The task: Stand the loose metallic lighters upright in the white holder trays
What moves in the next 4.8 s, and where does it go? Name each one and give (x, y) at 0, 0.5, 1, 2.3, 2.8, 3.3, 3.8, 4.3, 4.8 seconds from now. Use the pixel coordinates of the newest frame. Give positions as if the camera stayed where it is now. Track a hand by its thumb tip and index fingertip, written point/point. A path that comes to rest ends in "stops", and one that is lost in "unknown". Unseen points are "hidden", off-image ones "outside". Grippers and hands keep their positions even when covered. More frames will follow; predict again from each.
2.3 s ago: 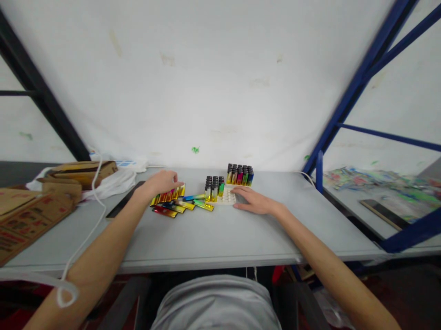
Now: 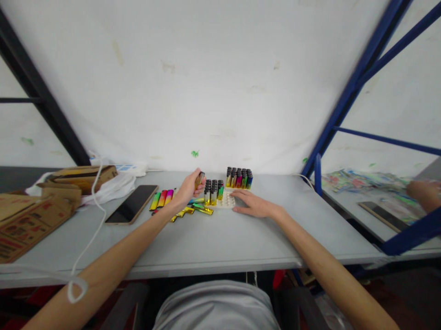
silver-gold metallic lighter: (199, 181) (206, 182) (220, 193) stops
magenta-gold metallic lighter: (169, 196) (169, 196) (169, 196) (169, 196) (169, 196) (172, 199) (189, 175) (198, 182) (198, 184)
left hand: (203, 169)/(203, 182) (213, 173)/(213, 174) (225, 194)/(225, 190) (180, 193)/(175, 192) (169, 194)/(165, 194) (181, 193)/(171, 196) (195, 166)/(193, 168) (202, 171)/(198, 186) (201, 178)/(198, 187)

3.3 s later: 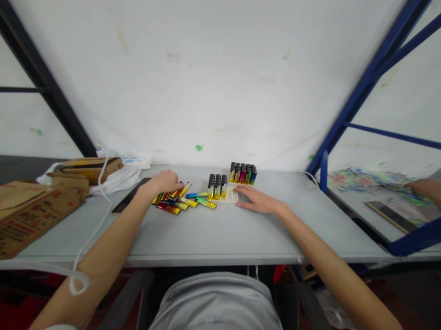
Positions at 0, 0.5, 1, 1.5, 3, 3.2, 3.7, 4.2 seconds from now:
magenta-gold metallic lighter: (176, 192) (193, 167) (203, 175) (202, 178) (224, 189) stops
left hand: (184, 187)/(174, 189) (198, 160)/(196, 162) (206, 165)/(202, 180) (204, 172)/(201, 181) (228, 193)/(228, 191) (230, 195)/(229, 194) (227, 192)/(228, 188) (203, 177)/(203, 178)

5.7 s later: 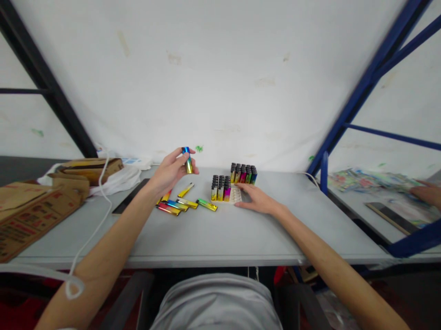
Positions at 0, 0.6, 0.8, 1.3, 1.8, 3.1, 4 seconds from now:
blue-gold metallic lighter: (187, 160) (202, 177) (203, 178) (202, 176) (201, 177) (229, 183) (229, 182)
left hand: (192, 154)/(194, 154) (206, 169)/(203, 183) (206, 172)/(203, 184) (206, 169)/(202, 181) (206, 170)/(202, 181) (234, 183)/(235, 184) (214, 168)/(213, 172)

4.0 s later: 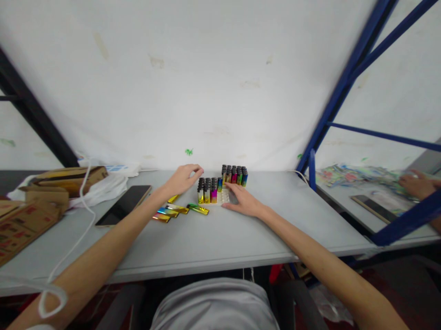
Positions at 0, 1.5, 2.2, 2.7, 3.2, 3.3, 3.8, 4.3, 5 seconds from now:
green-gold metallic lighter: hidden (161, 202) (165, 199) (164, 185) (180, 172) (183, 174) (192, 184) (191, 182) (231, 183)
left hand: (203, 171)/(204, 175) (175, 199)/(172, 194) (174, 196)/(171, 192) (173, 185)/(170, 183) (184, 162)/(186, 172) (187, 162)/(186, 177) (197, 177)/(193, 187) (196, 173)/(193, 184) (231, 178)/(231, 176)

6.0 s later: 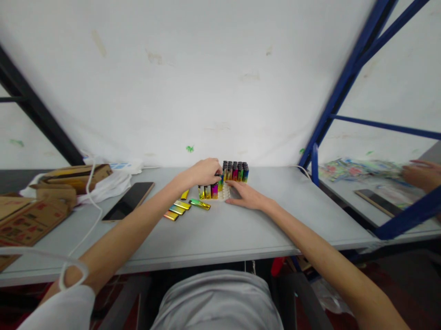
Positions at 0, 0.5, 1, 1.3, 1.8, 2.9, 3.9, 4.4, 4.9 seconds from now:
silver-gold metallic lighter: (185, 194) (185, 194) (185, 194) (185, 194) (185, 194) (185, 194) (187, 184) (185, 169) (189, 174)
left hand: (220, 179)/(221, 179) (218, 181)/(219, 182) (220, 181)/(227, 176) (222, 180)/(225, 174) (177, 169)/(175, 173) (176, 190)/(168, 192) (192, 184)/(186, 189) (192, 164)/(192, 162) (194, 163)/(191, 178)

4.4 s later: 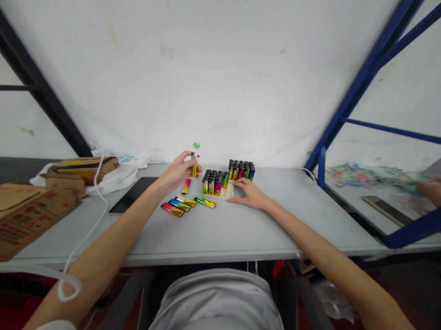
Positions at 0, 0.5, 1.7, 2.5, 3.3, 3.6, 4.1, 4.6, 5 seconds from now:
silver-gold metallic lighter: (194, 165) (198, 171) (193, 167) (225, 181) stops
green-gold metallic lighter: (205, 202) (205, 202) (205, 202) (205, 202) (205, 202) (205, 202) (203, 200) (192, 196) (192, 196)
left hand: (200, 161)/(200, 158) (202, 160)/(198, 175) (196, 157)/(197, 168) (227, 180)/(229, 179) (228, 179)/(232, 171) (201, 173)/(198, 172) (202, 201)/(206, 202) (191, 180)/(188, 183) (191, 186)/(188, 181)

